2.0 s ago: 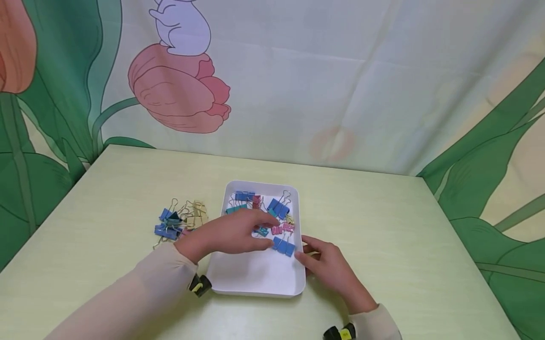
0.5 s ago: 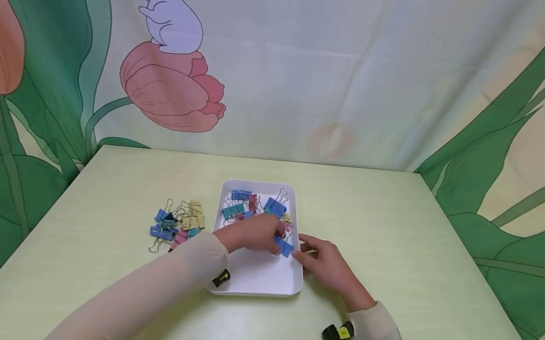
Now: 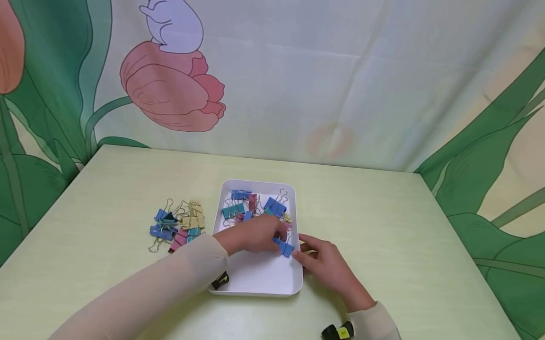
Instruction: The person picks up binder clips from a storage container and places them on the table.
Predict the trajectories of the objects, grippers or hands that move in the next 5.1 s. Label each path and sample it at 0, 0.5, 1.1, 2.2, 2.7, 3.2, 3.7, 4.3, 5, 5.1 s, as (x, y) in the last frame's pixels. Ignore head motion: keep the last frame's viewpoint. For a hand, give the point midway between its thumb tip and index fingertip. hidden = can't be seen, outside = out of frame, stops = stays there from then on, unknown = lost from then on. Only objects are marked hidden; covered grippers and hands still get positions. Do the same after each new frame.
blue binder clip: (284, 247) (284, 250) (279, 232) (224, 213) (198, 212) (184, 206) (187, 214) (188, 222) stops
left hand: (275, 239) (273, 238) (267, 224) (218, 207) (195, 206) (182, 199) (189, 203) (191, 208) (208, 199) (210, 199)

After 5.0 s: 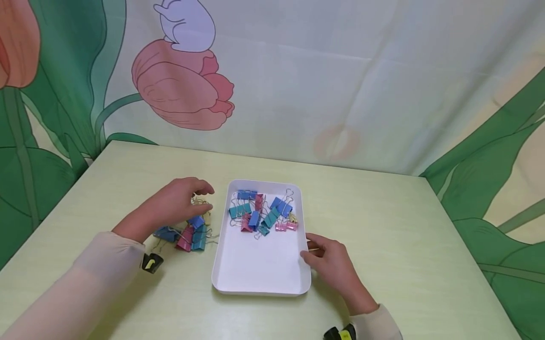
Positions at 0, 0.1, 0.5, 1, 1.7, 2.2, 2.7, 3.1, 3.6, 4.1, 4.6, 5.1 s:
blue binder clip: (254, 218) (254, 218) (254, 218) (254, 218) (254, 218) (254, 222) (254, 222) (256, 220) (254, 216) (234, 209) (208, 200) (173, 198)
left hand: (214, 197) (217, 197) (229, 196) (251, 200) (260, 208) (255, 212) (257, 209) (257, 207) (256, 204) (232, 197) (206, 192) (177, 189)

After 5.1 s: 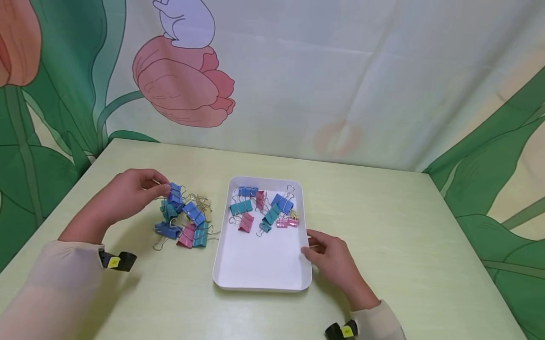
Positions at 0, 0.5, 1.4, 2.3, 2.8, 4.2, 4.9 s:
blue binder clip: (175, 195) (174, 206) (179, 212) hidden hidden hidden hidden
left hand: (178, 186) (182, 197) (189, 200) (230, 202) (251, 212) (249, 219) (248, 224)

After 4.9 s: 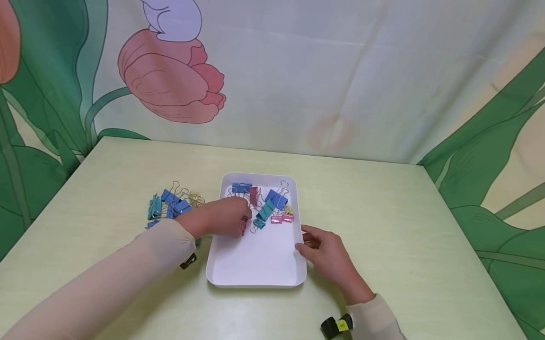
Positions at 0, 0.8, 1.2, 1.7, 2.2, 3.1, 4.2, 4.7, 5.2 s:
pink binder clip: (242, 225) (228, 200) (199, 195) (178, 203) (179, 218) (177, 227) hidden hidden hidden
left hand: (242, 221) (232, 201) (208, 194) (188, 201) (190, 217) (191, 225) (221, 207) (239, 208) (246, 208)

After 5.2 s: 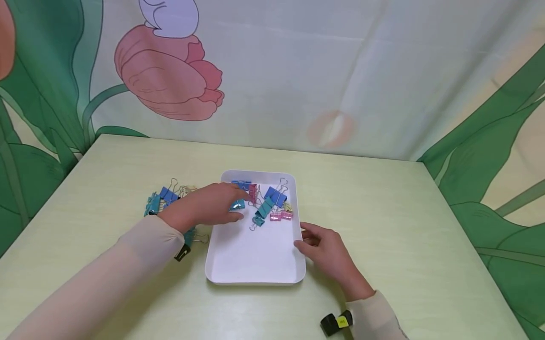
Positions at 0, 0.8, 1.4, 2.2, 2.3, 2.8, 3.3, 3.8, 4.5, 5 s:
teal binder clip: (236, 204) (240, 203) (244, 202) (242, 204) (242, 203) (232, 200) (209, 197) (198, 199) (204, 207) hidden
left hand: (245, 206) (246, 205) (244, 198) (246, 199) (246, 199) (235, 199) (215, 197) (205, 199) (208, 204) (207, 210)

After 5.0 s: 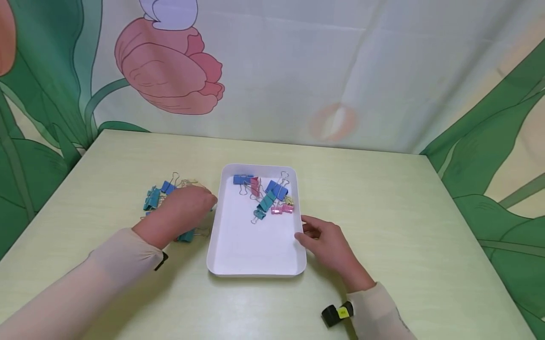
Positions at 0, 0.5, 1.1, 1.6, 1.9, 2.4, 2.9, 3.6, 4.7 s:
left hand: (208, 203) (206, 206) (210, 203) (212, 204) (217, 203) (228, 202) (255, 209) (261, 214) (252, 217)

